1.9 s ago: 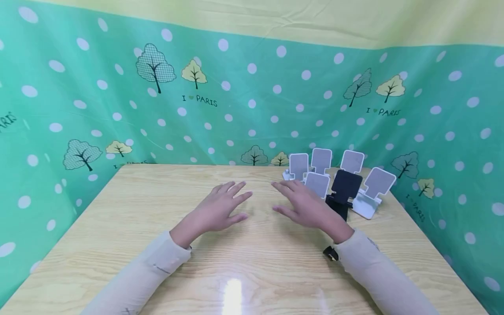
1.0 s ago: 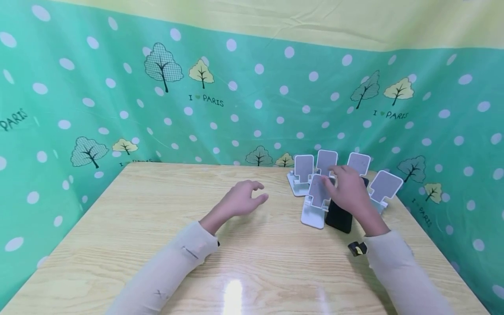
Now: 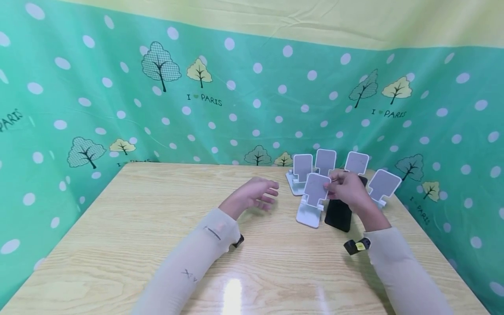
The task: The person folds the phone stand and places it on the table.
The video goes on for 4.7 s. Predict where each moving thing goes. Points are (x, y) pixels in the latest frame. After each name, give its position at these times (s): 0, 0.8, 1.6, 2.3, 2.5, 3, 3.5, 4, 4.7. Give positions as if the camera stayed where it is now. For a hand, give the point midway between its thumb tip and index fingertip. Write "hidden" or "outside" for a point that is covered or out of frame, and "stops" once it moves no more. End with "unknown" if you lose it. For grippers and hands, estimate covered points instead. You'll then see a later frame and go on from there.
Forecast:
white folding phone stand: (313, 199) (293, 184) (280, 164) (276, 162) (276, 162) (275, 161) (272, 161) stops
left hand: (276, 187) (271, 180) (266, 177) (264, 176) (264, 176) (264, 176) (262, 175) stops
right hand: (324, 184) (305, 168) (288, 145) (275, 139) (274, 140) (274, 140) (271, 139) stops

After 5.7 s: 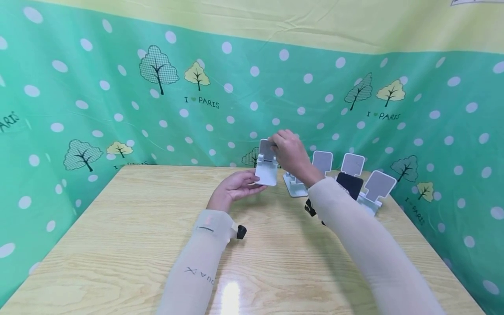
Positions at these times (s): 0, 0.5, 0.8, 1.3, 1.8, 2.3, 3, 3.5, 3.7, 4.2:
white folding phone stand: (267, 164) (266, 164) (266, 164) (262, 167) (261, 168) (259, 168) stops
left hand: (257, 176) (257, 176) (256, 176) (254, 173) (252, 173) (250, 169) stops
right hand: (268, 145) (268, 147) (268, 149) (265, 156) (264, 161) (260, 167) (258, 175) (257, 177) stops

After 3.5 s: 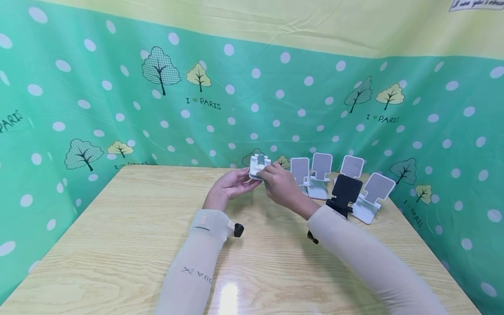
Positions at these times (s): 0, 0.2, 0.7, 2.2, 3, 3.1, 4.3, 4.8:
white folding phone stand: (257, 166) (258, 166) (259, 166) (225, 178) (181, 184) (176, 186) (169, 190) (171, 193)
black folding phone stand: (343, 196) (343, 196) (343, 196) (343, 196) (345, 203) (345, 204) (344, 206) (342, 208)
left hand: (249, 169) (249, 169) (249, 169) (214, 181) (166, 187) (162, 189) (151, 191) (147, 187)
right hand: (257, 178) (257, 178) (257, 180) (329, 177) (357, 184) (358, 184) (358, 187) (353, 186)

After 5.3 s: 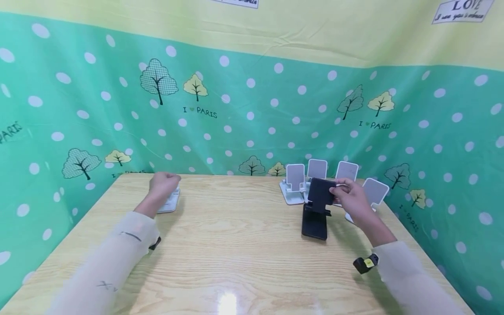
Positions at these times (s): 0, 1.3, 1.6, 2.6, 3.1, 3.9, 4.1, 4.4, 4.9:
black folding phone stand: (317, 207) (282, 192) (277, 188) (268, 177) stops
left hand: (172, 179) (245, 197) (253, 196) (254, 188) stops
right hand: (331, 187) (296, 174) (291, 170) (278, 159) (277, 160) (275, 157) stops

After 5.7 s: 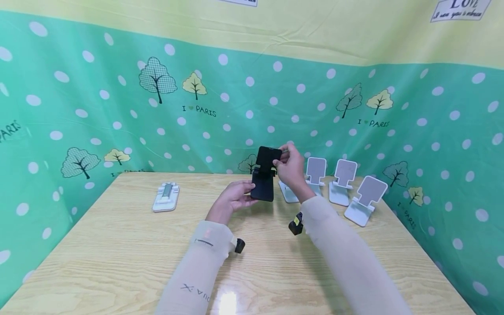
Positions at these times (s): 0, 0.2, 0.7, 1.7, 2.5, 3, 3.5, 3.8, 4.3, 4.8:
black folding phone stand: (265, 173) (265, 174) (265, 175) (263, 177) (261, 177) (261, 177) (260, 178) (259, 178) stops
right hand: (274, 156) (274, 156) (273, 156) (270, 154) (270, 157) (269, 157) (268, 159) (267, 160) (265, 161) (263, 163)

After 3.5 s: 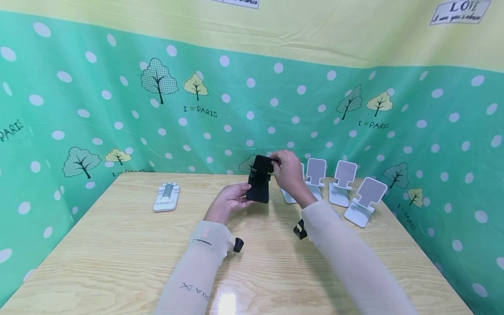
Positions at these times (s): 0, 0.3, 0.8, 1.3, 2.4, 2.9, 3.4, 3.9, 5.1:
black folding phone stand: (261, 179) (260, 179) (258, 179) (256, 178) (253, 180) (253, 179) (251, 177) (250, 177) (247, 180)
left hand: (248, 186) (247, 185) (245, 183) (245, 182) (239, 180) (239, 180) (238, 179) (239, 181) (234, 181)
right hand: (269, 160) (267, 161) (266, 162) (264, 164) (259, 174) (259, 179) (256, 185) (252, 189) (261, 188)

